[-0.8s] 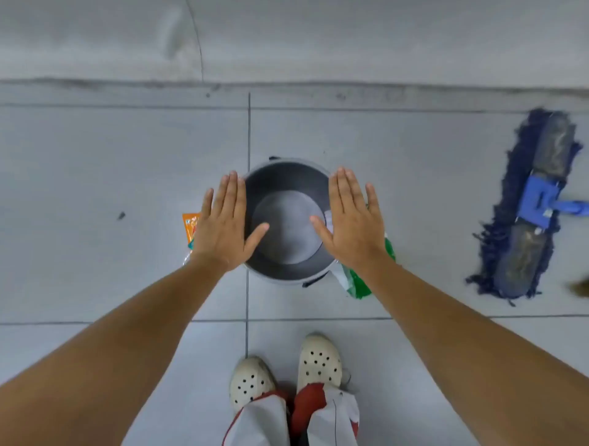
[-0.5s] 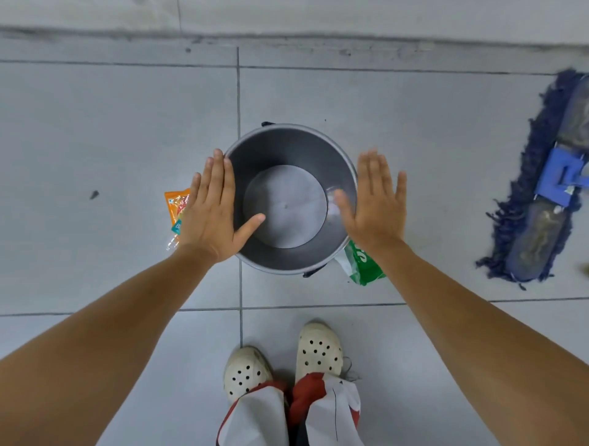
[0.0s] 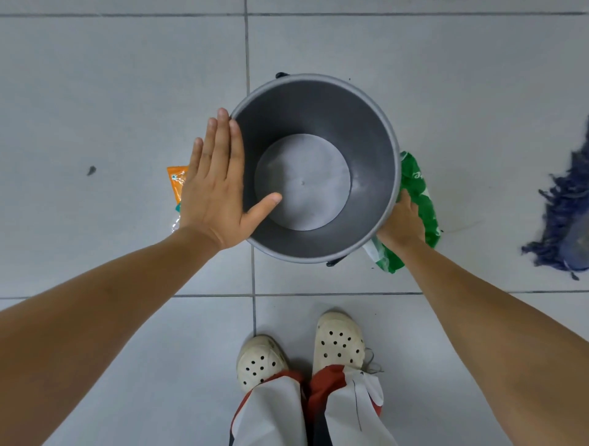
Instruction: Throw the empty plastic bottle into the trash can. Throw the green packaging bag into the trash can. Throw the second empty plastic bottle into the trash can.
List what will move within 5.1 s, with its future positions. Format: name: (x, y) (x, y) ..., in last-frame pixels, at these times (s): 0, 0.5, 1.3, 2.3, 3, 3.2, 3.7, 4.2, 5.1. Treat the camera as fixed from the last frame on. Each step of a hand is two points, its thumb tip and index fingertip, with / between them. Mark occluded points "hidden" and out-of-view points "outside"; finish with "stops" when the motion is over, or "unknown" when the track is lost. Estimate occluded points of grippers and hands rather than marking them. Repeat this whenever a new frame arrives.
clear plastic bottle with teal label: hidden (458, 166) (263, 178) (263, 178) hidden hidden hidden hidden hidden
green Sprite packaging bag: (414, 210) (414, 210) (399, 213) (452, 204) (295, 159) (279, 170) stops
clear plastic bottle with teal label: (178, 211) (178, 211) (178, 211) (178, 211) (178, 211) (178, 211) (178, 211) (204, 207) (242, 164)
left hand: (277, 187)/(232, 123) (278, 188)/(231, 121) (278, 191)/(229, 122) (282, 196)/(232, 124) (279, 218)/(226, 134) (282, 214)/(229, 133) (173, 146)/(134, 128) (210, 218)/(190, 196) (202, 149)/(171, 133)
right hand: (375, 215)/(385, 187) (452, 158)/(499, 129) (372, 209)/(408, 174) (451, 217)/(458, 189) (302, 201)/(306, 162) (329, 166)/(355, 116) (328, 167)/(363, 111) (329, 163)/(363, 112) (340, 157)/(362, 113)

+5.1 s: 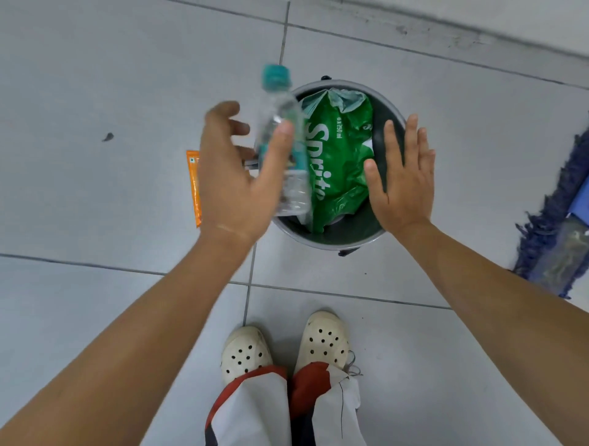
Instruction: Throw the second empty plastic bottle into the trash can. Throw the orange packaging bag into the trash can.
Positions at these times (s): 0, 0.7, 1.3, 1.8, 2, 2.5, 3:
clear plastic bottle with teal label: (283, 147) (345, 200) stops
clear plastic bottle with teal label: hidden (228, 213) (255, 139) (332, 184) stops
orange snack packaging bag: (195, 187) (195, 187) (195, 187) (195, 187) (195, 187) (230, 183) (344, 71)
left hand: (278, 117)/(240, 102) (235, 225)/(217, 204) (271, 167)/(245, 159) (231, 186)/(200, 159) (240, 202)/(214, 155) (221, 197)/(219, 182) (271, 122)/(258, 75)
right hand: (369, 158)/(391, 124) (374, 159)/(393, 123) (378, 158)/(402, 123) stops

